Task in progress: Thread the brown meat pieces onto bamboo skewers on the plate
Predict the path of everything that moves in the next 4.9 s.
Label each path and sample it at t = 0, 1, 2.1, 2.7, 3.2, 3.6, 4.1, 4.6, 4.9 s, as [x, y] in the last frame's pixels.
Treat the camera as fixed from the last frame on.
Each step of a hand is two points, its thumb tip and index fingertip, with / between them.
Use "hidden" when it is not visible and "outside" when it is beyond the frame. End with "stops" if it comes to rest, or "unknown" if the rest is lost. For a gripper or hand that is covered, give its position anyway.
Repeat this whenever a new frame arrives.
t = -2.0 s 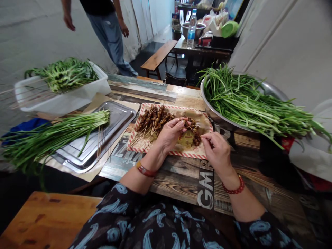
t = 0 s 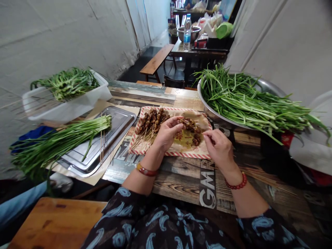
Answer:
brown meat piece: [182, 122] [175, 120] [174, 120] [176, 121] [177, 123] [179, 123] stops
left hand: [185, 125]/[184, 119] [175, 119]/[172, 116] [175, 120]/[171, 117] [176, 120]/[173, 118] [178, 121]/[174, 120] [180, 122]/[176, 121] [175, 117]/[178, 116] [179, 120]/[180, 118] [179, 121]/[181, 119]

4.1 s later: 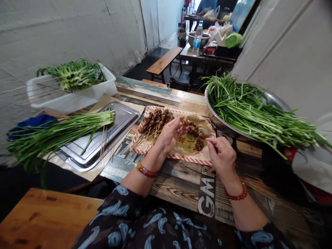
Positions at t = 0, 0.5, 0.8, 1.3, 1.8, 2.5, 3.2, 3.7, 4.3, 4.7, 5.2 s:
brown meat piece: [184, 122] [186, 124] [186, 124] [186, 125] [187, 125] [200, 134] [193, 129] [186, 124] [187, 125] [179, 122] [183, 124]
left hand: [183, 119]/[184, 118] [186, 123]/[187, 121] [186, 124]/[187, 122] [187, 124]/[188, 122] [188, 125]/[190, 123] [202, 138]/[200, 135] [196, 132]/[197, 130] [185, 121]/[186, 122] [187, 123]/[189, 121] [179, 118]/[178, 119] [183, 122]/[183, 121]

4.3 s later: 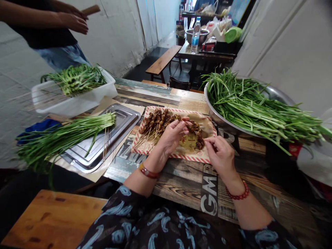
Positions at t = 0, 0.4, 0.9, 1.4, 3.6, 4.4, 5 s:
bamboo skewer: [203, 139] [202, 140] [201, 141] [202, 139] [168, 125] [163, 132] [163, 132]
bamboo skewer: hidden hidden hidden hidden hidden [222, 172] [228, 162]
brown meat piece: [186, 124] [178, 121] [182, 123] [182, 121] hidden hidden hidden
left hand: [186, 122]/[188, 120] [178, 117]/[178, 118] [183, 121]/[183, 120] [181, 119]/[181, 119] unknown
right hand: [208, 142]/[204, 143] [207, 143]/[203, 144] [206, 143]/[202, 144] [207, 142]/[203, 144] [166, 123]/[161, 122] [222, 176]/[220, 174] [233, 168]/[228, 166]

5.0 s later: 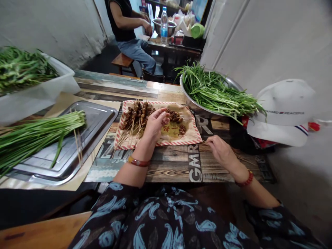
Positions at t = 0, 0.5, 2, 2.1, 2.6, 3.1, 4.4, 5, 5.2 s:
bamboo skewer: [205, 141] [197, 132] [197, 117] [196, 118] [194, 121] [193, 121] stops
brown meat piece: [182, 129] [182, 129] [183, 132] [183, 132] [175, 115] [176, 114] [168, 111] stops
left hand: [169, 113]/[167, 111] [171, 114]/[170, 112] [181, 134]/[182, 132] [180, 132]/[181, 131] [175, 118]/[175, 116] [176, 117]/[174, 114] [172, 115]/[167, 108] stops
right hand: [210, 144]/[206, 144] [201, 135]/[195, 132] [199, 122]/[193, 117] [199, 122]/[193, 117] [195, 124]/[190, 119] [195, 125]/[189, 120] [193, 126]/[188, 122] stops

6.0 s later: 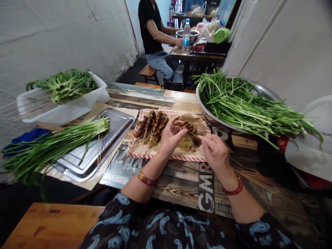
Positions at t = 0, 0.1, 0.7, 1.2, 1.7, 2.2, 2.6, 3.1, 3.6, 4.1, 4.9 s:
bamboo skewer: [204, 140] [204, 139] [203, 139] [202, 138] [202, 140] [203, 140] [212, 132] [212, 134] [208, 135] [204, 136] [204, 135]
brown meat piece: [182, 127] [182, 126] [185, 129] [187, 129] [192, 133] [194, 133] [190, 127] [202, 128] [195, 131] stops
brown meat piece: hidden hidden hidden hidden hidden hidden hidden [197, 138] [182, 125] [180, 125] [179, 125]
left hand: [187, 130]/[181, 118] [185, 128]/[182, 119] [188, 131]/[187, 127] [188, 130]/[188, 126] [192, 135]/[193, 130] [192, 133]/[193, 129] [187, 129]/[188, 125] [198, 144]/[197, 142] [185, 125]/[185, 122] [180, 124]/[178, 123] [179, 127]/[174, 122]
right hand: [204, 142]/[198, 136] [205, 142]/[198, 136] [204, 143]/[198, 137] [204, 143]/[198, 137] [203, 143]/[197, 138] [204, 141]/[199, 139] [214, 136]/[210, 133] [215, 137]/[209, 134] [211, 139]/[206, 136] [209, 140]/[203, 136] [209, 141]/[204, 136]

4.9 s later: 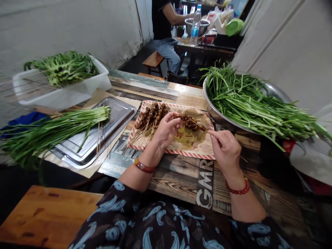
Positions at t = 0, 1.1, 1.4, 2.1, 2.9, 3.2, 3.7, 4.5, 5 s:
bamboo skewer: [208, 131] [207, 132] [207, 132] [207, 133] [207, 133] [206, 133] [205, 135] [204, 135] [203, 137]
brown meat piece: [183, 120] [188, 121] [189, 123] [183, 120] [185, 120] [185, 120] [182, 120] [184, 121] [186, 123]
left hand: [183, 121]/[178, 116] [189, 124]/[189, 117] [188, 123]/[190, 119] [184, 122]/[179, 119] [186, 120]/[182, 117] [185, 121]/[182, 116] [182, 120]/[178, 116] [184, 123]/[181, 117] [188, 125]/[184, 120]
right hand: [213, 138]/[207, 133] [212, 138]/[206, 133] [212, 138]/[206, 133] [211, 138]/[206, 133] [211, 138]/[206, 133] [211, 139]/[206, 133] [209, 140]/[204, 134] [208, 140]/[203, 135] [207, 139]/[202, 138]

